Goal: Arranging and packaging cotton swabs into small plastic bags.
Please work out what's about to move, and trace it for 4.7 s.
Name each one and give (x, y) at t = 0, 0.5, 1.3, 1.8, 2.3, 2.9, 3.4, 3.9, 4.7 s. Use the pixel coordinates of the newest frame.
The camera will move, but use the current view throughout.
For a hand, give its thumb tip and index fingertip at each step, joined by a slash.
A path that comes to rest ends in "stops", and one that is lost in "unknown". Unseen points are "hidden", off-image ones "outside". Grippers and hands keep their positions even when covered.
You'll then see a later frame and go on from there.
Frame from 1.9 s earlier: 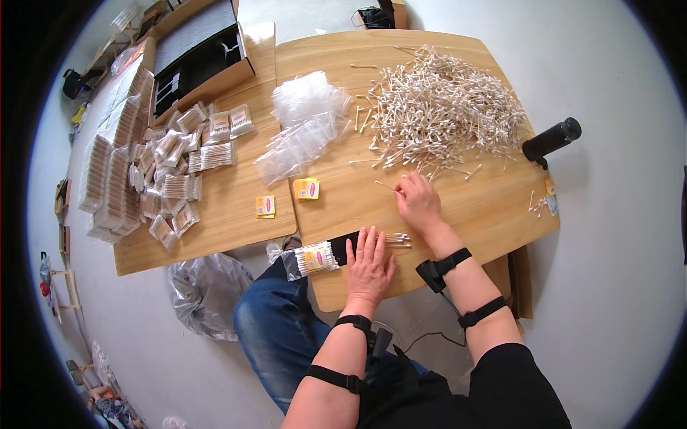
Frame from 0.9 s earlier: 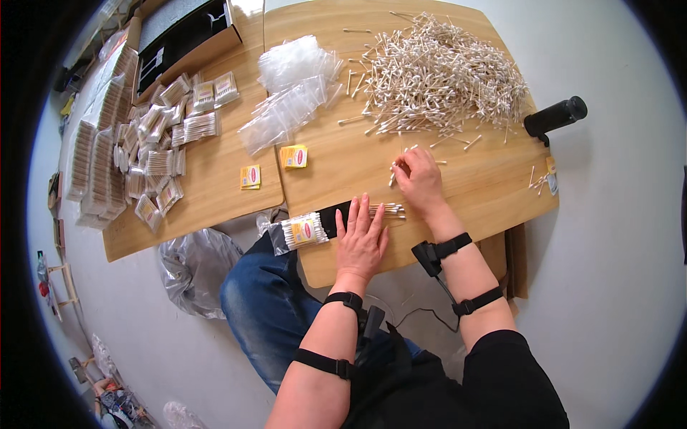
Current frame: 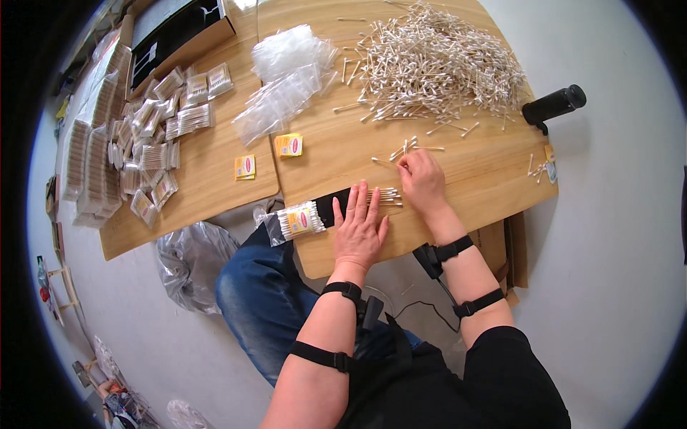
small handful of cotton swabs: (399, 154) (397, 151) (379, 164) (380, 184) hidden hidden hidden hidden hidden
right hand: (400, 168)/(405, 164) (403, 171)/(410, 166) (389, 148)/(388, 144) (393, 178)/(392, 177) (389, 176)/(386, 175) (399, 164)/(395, 164) (403, 211)/(409, 182) (387, 212)/(386, 181) (383, 210)/(379, 178)

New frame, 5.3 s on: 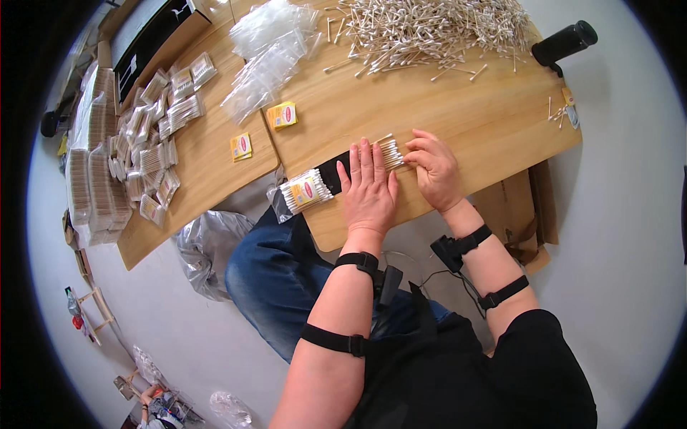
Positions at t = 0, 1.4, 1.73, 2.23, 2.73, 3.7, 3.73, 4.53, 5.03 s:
right hand: (418, 158)/(410, 157) (417, 157)/(410, 158) (418, 158)/(409, 156) (415, 157)/(405, 151) (412, 156)/(402, 148) (407, 156)/(396, 135) (406, 156)/(395, 134) (405, 173)/(405, 139) (397, 170)/(392, 137)

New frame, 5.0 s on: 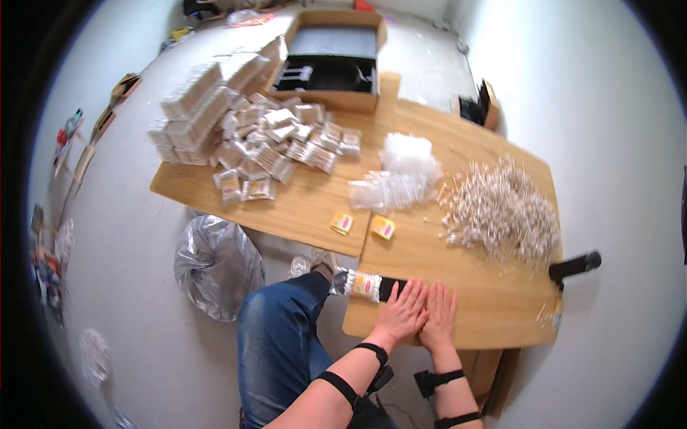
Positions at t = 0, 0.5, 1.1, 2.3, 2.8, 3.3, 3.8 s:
row of wooden cotton swabs: hidden hidden (419, 289) (386, 284) (388, 284) hidden hidden
left hand: (426, 313)/(424, 287) (427, 307)/(424, 282) (351, 267)/(345, 256) (360, 265)/(352, 265) (357, 262)/(350, 262) (352, 261)/(351, 263) (335, 257)/(335, 256)
right hand: (419, 310)/(430, 287) (421, 300)/(435, 278) (424, 303)/(438, 281) (388, 297)/(397, 271) (391, 299)/(407, 270) (369, 304)/(394, 273) unknown

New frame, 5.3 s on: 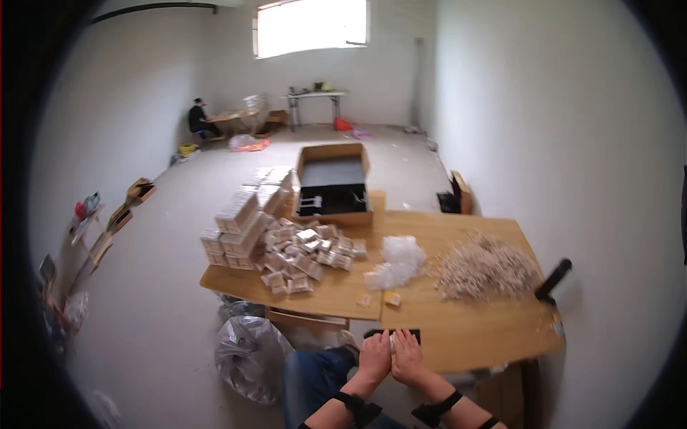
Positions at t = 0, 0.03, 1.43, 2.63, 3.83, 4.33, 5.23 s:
clear bag of cotton swabs with yellow label: (391, 343) (394, 346) hidden (413, 352) (426, 365) (427, 365) (431, 357)
left hand: (387, 346)/(386, 332) (392, 350)/(391, 336) (415, 364)/(414, 353) (410, 362)/(413, 341) (433, 374)/(440, 361) (435, 375)/(436, 368) (428, 347)/(429, 347)
right hand: (391, 356)/(393, 332) (396, 360)/(398, 336) (416, 378)/(423, 354) (416, 366)/(418, 347) (431, 365)/(432, 360) (436, 364)/(439, 362) (444, 353)/(446, 354)

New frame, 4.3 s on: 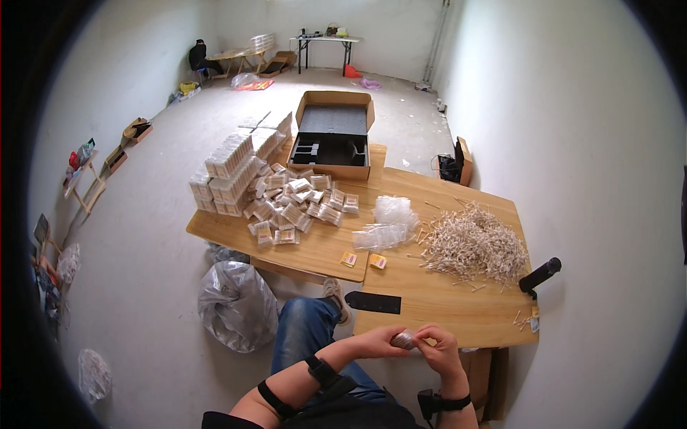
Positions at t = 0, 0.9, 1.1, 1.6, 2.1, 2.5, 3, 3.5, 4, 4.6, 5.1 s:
clear bag of cotton swabs with yellow label: (404, 341) (408, 332) (408, 332) (408, 335) (409, 338) (406, 337) (409, 343) (410, 339) (404, 339) (393, 336) (391, 330)
left hand: (409, 353)/(411, 345) (407, 323)/(408, 323) (406, 321)/(406, 320) (409, 326)/(407, 325) (411, 333)/(409, 332) (406, 330)/(405, 330) (409, 341)/(407, 337) (404, 338)/(399, 332) (405, 338)/(400, 332) (394, 326)/(393, 322) (388, 322)/(390, 323)
right hand: (412, 343)/(415, 341) (422, 331)/(423, 333) (422, 333)/(423, 335) (418, 336)/(421, 337) (414, 338)/(417, 337) (416, 337)/(419, 337) (414, 342)/(420, 341) (423, 342)/(430, 340) (407, 340)/(412, 338) (395, 328)/(397, 329) (395, 324)/(396, 325)

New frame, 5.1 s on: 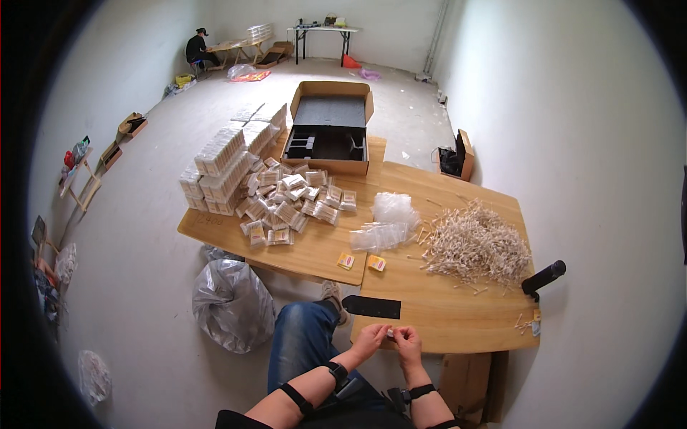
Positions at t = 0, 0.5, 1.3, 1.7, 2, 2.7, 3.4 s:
clear bag of cotton swabs with yellow label: (390, 336) (388, 335) (392, 350) (398, 354) (392, 360) (349, 291) (318, 203)
left hand: (386, 326)/(389, 327) (381, 325)/(385, 326) (393, 341)/(394, 339) (393, 351)/(386, 346) (385, 355)/(377, 351) (353, 293)/(342, 292) (364, 255)/(356, 235)
right hand: (394, 328)/(395, 329) (394, 327)/(392, 328) (398, 342)/(398, 344) (405, 353)/(410, 354) (401, 358)/(409, 359) (430, 322)/(439, 311) (426, 324)/(436, 312)

